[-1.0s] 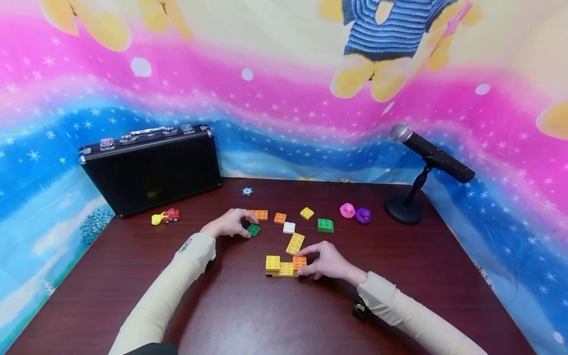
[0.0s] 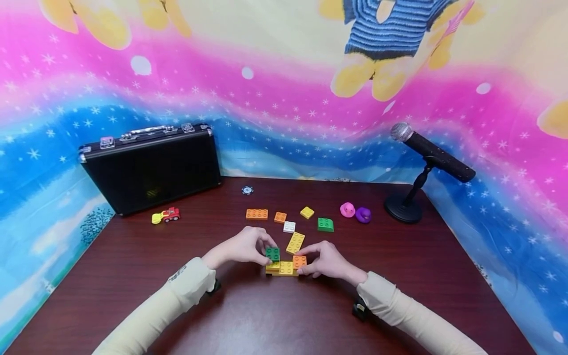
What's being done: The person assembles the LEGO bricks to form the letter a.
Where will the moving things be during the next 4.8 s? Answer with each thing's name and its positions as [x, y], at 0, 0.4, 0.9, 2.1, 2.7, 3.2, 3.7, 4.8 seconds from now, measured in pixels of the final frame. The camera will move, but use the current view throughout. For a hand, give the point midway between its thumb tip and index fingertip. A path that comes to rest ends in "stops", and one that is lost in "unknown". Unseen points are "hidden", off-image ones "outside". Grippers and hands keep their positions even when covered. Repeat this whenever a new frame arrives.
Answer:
right hand: [291, 263] [291, 264] [291, 264] [292, 264] [292, 264] [293, 256] [293, 226] [285, 227]

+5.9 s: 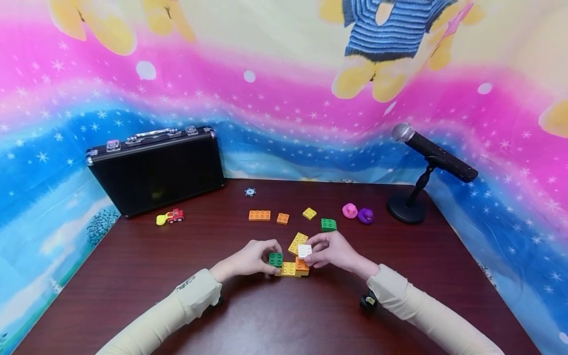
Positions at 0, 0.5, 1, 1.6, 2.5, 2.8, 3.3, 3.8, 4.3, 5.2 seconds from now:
right hand: [300, 252] [299, 263] [298, 263] stops

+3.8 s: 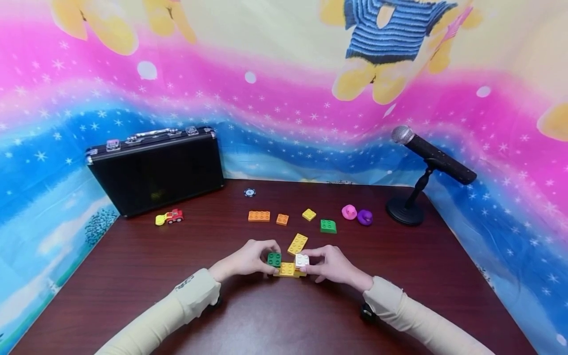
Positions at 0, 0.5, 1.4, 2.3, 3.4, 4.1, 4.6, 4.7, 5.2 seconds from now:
right hand: [295, 262] [294, 262] [294, 264] [292, 263] [292, 262] [291, 262] [291, 262] [291, 262] [300, 226]

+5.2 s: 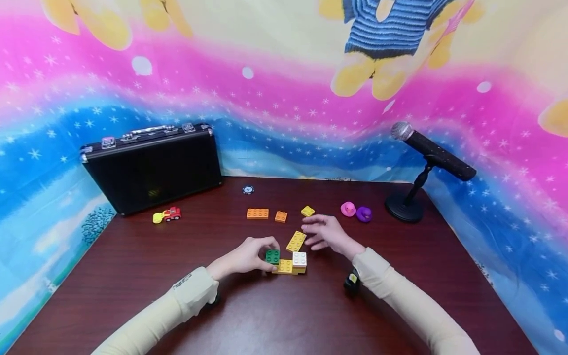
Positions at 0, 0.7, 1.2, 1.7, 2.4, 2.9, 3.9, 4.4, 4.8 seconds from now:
yellow square brick: [307, 211] [307, 211] [306, 211] [303, 214] [302, 214] [289, 236] [275, 255] stops
right hand: [299, 224] [306, 209] [303, 210] [300, 214] [300, 215] [285, 236] [272, 254] stops

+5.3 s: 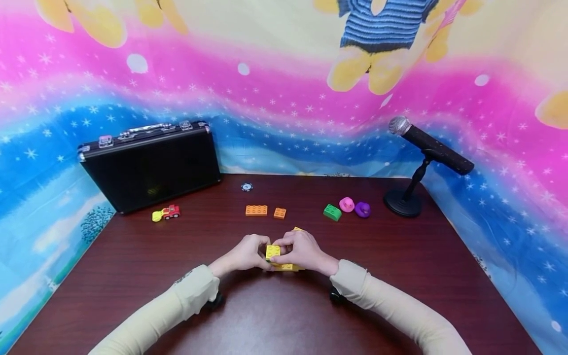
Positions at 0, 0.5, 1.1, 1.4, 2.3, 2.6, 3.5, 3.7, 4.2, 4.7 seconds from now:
orange square brick: [280, 213] [280, 213] [280, 213] [280, 213] [280, 213] [280, 213] [278, 212] [279, 212] [294, 207] [300, 242]
right hand: [266, 255] [266, 255] [266, 255] [266, 254] [281, 211] [283, 211] [276, 213] [276, 213] [291, 209] [299, 242]

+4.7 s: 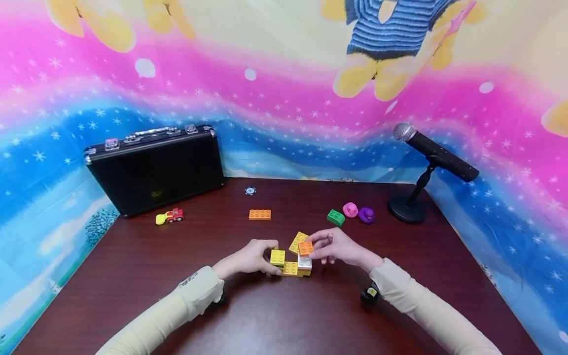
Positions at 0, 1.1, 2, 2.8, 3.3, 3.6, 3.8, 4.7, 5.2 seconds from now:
right hand: [303, 247] [302, 259] [299, 258] stops

